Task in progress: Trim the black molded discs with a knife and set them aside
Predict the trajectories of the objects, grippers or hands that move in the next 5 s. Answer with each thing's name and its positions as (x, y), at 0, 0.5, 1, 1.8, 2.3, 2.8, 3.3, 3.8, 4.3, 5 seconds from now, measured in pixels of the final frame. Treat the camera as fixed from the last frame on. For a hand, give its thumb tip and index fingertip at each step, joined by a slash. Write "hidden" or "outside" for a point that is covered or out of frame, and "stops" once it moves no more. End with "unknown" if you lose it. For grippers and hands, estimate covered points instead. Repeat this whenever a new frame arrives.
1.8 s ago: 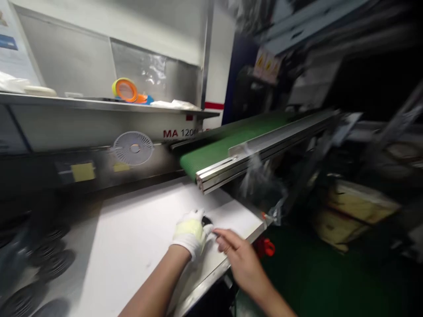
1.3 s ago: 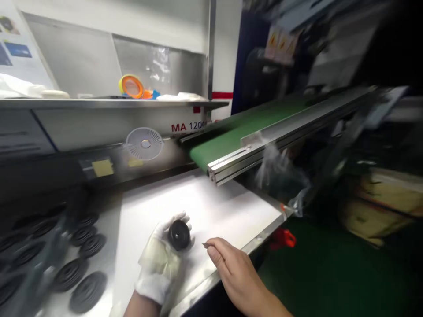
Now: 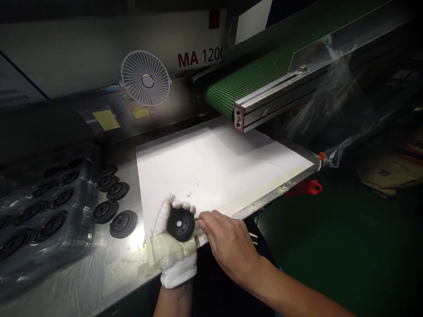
white utility knife: (226, 229) (221, 228) (220, 229) (221, 232) (223, 225) (224, 221) (218, 236) (217, 235) (221, 233) (219, 238)
left hand: (168, 205)/(170, 201) (164, 204)/(163, 199) (168, 206)/(170, 191) (169, 200)/(169, 196) (171, 202)/(172, 194) (171, 199)/(172, 194) (162, 203)/(161, 198) (164, 202)/(163, 196) (167, 199)/(167, 195) (171, 200)/(172, 196)
right hand: (201, 224)/(203, 230) (197, 224)/(199, 229) (195, 227)/(198, 232) (196, 227)/(198, 232) (201, 219)/(201, 222) (200, 219)/(202, 225) (193, 231)/(194, 235) (192, 231)/(193, 234) (195, 229)/(195, 231) (195, 231)/(196, 234)

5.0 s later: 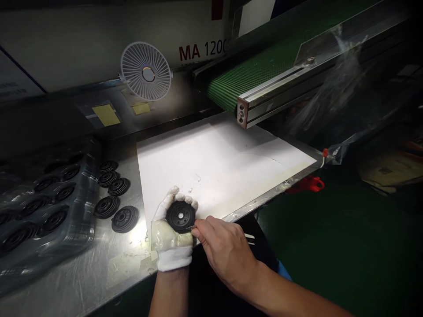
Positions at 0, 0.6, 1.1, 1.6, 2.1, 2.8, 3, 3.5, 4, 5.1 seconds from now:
white utility knife: (221, 233) (222, 229) (222, 232) (221, 232) (223, 234) (221, 233) (234, 224) (260, 231) (291, 217) (246, 215)
black molded disc: (180, 217) (182, 217) (182, 215) (182, 213) (182, 216) (181, 216) (182, 217) (186, 236) (187, 240) (193, 229)
left hand: (174, 196)/(174, 192) (174, 200)/(177, 188) (172, 199)/(174, 189) (173, 197)/(173, 191) (174, 195)/(174, 192) (171, 201)/(170, 190) (167, 202)/(170, 188) (171, 220)/(174, 198) (170, 226)/(177, 206) (183, 208)/(187, 203)
right hand: (198, 226)/(199, 229) (199, 224)/(200, 228) (197, 227)/(198, 231) (197, 228)/(198, 232) (199, 232)/(198, 235) (202, 235)/(205, 237) (213, 225)/(221, 227) (241, 225)/(229, 214) (292, 204)/(272, 170) (211, 218)/(212, 219)

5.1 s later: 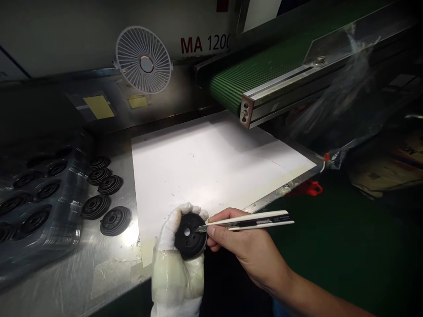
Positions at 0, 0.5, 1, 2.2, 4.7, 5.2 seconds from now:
white utility knife: (248, 222) (243, 220) (250, 210) (257, 230) hidden hidden
left hand: (179, 211)/(184, 206) (180, 213)/(186, 211) (203, 225)/(197, 210) (201, 236)/(192, 225) (133, 172)/(125, 163) (128, 152)/(122, 146)
right hand: (209, 224)/(210, 225) (207, 228)/(210, 228) (223, 214)/(221, 212) (224, 241)/(221, 233) unknown

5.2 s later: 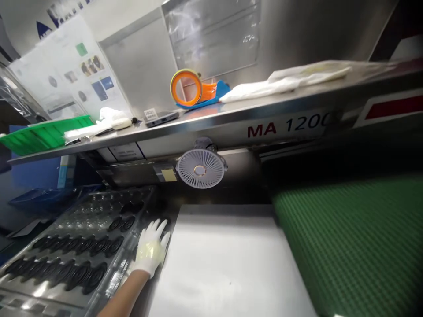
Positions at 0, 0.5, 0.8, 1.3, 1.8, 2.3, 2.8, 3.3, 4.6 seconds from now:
left hand: (167, 231)/(166, 220) outside/(115, 299) outside outside outside outside outside outside outside

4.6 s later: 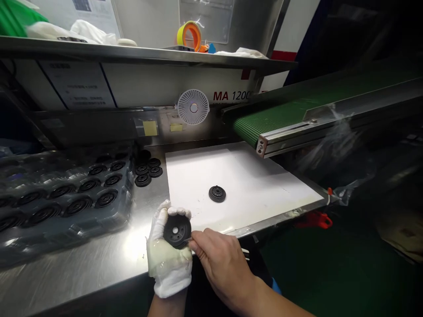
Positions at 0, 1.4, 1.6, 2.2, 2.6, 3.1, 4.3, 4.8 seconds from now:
white utility knife: (218, 247) (235, 226) (240, 221) (237, 223) (233, 228) (237, 220) stops
black molded disc: (176, 231) (197, 215) stops
left hand: (167, 210)/(166, 204) (191, 199)/(189, 193) (194, 200)/(195, 193) (194, 201)/(198, 193) (191, 198)/(191, 196) stops
right hand: (195, 240)/(198, 248) (210, 229)/(210, 235) (215, 223)/(214, 228) (213, 226)/(213, 233) (209, 230)/(207, 233) (214, 221)/(213, 226) (211, 225)/(208, 227) (212, 225)/(209, 226)

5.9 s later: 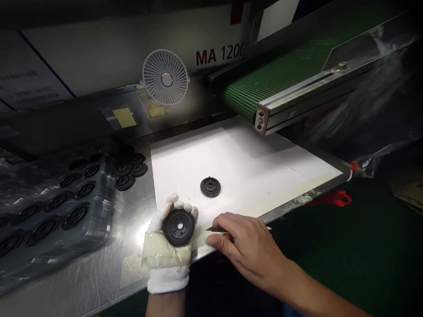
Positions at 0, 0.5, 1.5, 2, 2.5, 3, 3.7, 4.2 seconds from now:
white utility knife: (237, 230) (234, 232) (231, 232) (229, 239) (229, 240) (238, 229) (267, 205) (242, 224)
black molded disc: (179, 226) (184, 228) (185, 222) (184, 224) (183, 226) (182, 227) (135, 201) (135, 201)
black molded disc: (210, 187) (210, 187) (210, 187) (210, 187) (210, 187) (210, 187) (210, 187) (183, 218)
left hand: (173, 205)/(171, 199) (176, 204)/(175, 199) (167, 205)/(170, 196) (167, 202)/(173, 193) (170, 206)/(176, 194) (164, 210)/(171, 199) (204, 189)/(201, 174) (178, 197)/(187, 187)
right hand: (206, 238)/(220, 240) (207, 229)/(210, 236) (208, 238)/(216, 235) (210, 239)/(208, 242) (215, 240)/(211, 237) (224, 228)/(220, 222) (257, 202)/(247, 194) (227, 219)/(221, 222)

